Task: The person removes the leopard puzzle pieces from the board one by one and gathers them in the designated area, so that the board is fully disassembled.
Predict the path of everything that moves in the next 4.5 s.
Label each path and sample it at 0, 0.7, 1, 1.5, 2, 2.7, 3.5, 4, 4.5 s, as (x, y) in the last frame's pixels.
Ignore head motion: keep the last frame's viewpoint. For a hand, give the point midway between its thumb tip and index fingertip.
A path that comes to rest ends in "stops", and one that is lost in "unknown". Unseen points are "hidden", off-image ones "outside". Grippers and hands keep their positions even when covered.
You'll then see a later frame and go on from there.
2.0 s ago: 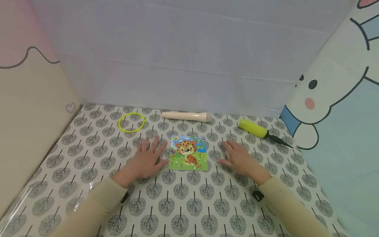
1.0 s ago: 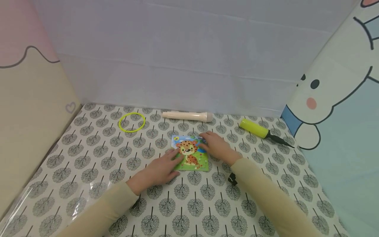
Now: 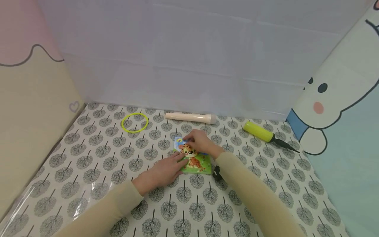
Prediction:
blue corner puzzle piece with leopard ear: (183, 145) (183, 144) (183, 144) (183, 144) (183, 144) (183, 143) (211, 145) (215, 146) (215, 146)
right hand: (183, 142) (180, 143) (180, 142) (180, 142) (181, 141) (180, 139) (209, 138) (212, 141) (212, 141)

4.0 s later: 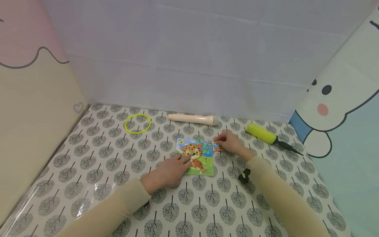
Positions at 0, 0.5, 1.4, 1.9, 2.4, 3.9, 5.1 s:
puzzle piece with spotted leopard forehead: (195, 147) (195, 147) (195, 147) (193, 148) (194, 148) (195, 147) (228, 148)
right hand: (215, 142) (215, 143) (193, 144) (187, 146) (187, 146) (188, 142) (222, 141)

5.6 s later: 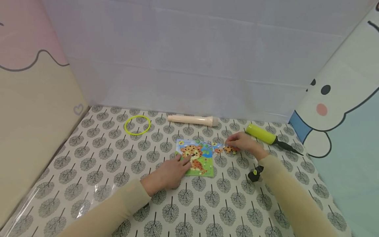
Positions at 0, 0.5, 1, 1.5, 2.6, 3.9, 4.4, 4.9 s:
blue and green corner puzzle piece: (206, 148) (206, 148) (206, 148) (206, 148) (204, 148) (204, 148) (206, 148) (222, 147)
right hand: (225, 144) (225, 144) (223, 141) (208, 143) (196, 146) (196, 144) (199, 141) (217, 140)

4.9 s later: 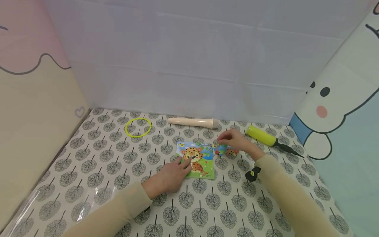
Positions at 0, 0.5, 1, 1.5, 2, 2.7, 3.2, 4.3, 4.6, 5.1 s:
blue and green corner puzzle piece: (223, 149) (242, 152) stops
left hand: (183, 174) (183, 173) (183, 173) (184, 174) (186, 171) (185, 175) (188, 178) stops
right hand: (217, 142) (236, 144) (241, 146) (237, 146) (229, 143) (202, 146) (190, 147) (180, 154) stops

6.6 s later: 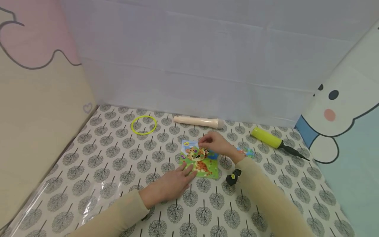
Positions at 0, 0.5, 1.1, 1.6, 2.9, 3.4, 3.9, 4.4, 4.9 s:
green puzzle piece with leopard cheek: (201, 153) (223, 158) (224, 162) (225, 162) hidden hidden hidden hidden (226, 162)
puzzle piece with leopard muzzle: (200, 159) (200, 159) (200, 159) (200, 159) (200, 159) (200, 158) (200, 158) (201, 157) (208, 157)
right hand: (198, 145) (217, 153) (220, 157) (220, 157) (198, 151) (197, 151) (197, 151) (197, 149) (207, 147)

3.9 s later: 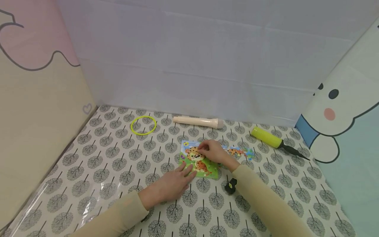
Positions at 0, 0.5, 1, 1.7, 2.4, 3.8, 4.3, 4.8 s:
puzzle piece with leopard muzzle: (200, 158) (200, 157) (207, 157) (235, 162) (237, 163) hidden hidden hidden
right hand: (197, 151) (197, 149) (206, 147) (233, 154) (236, 155) (208, 154) (203, 155) (203, 154)

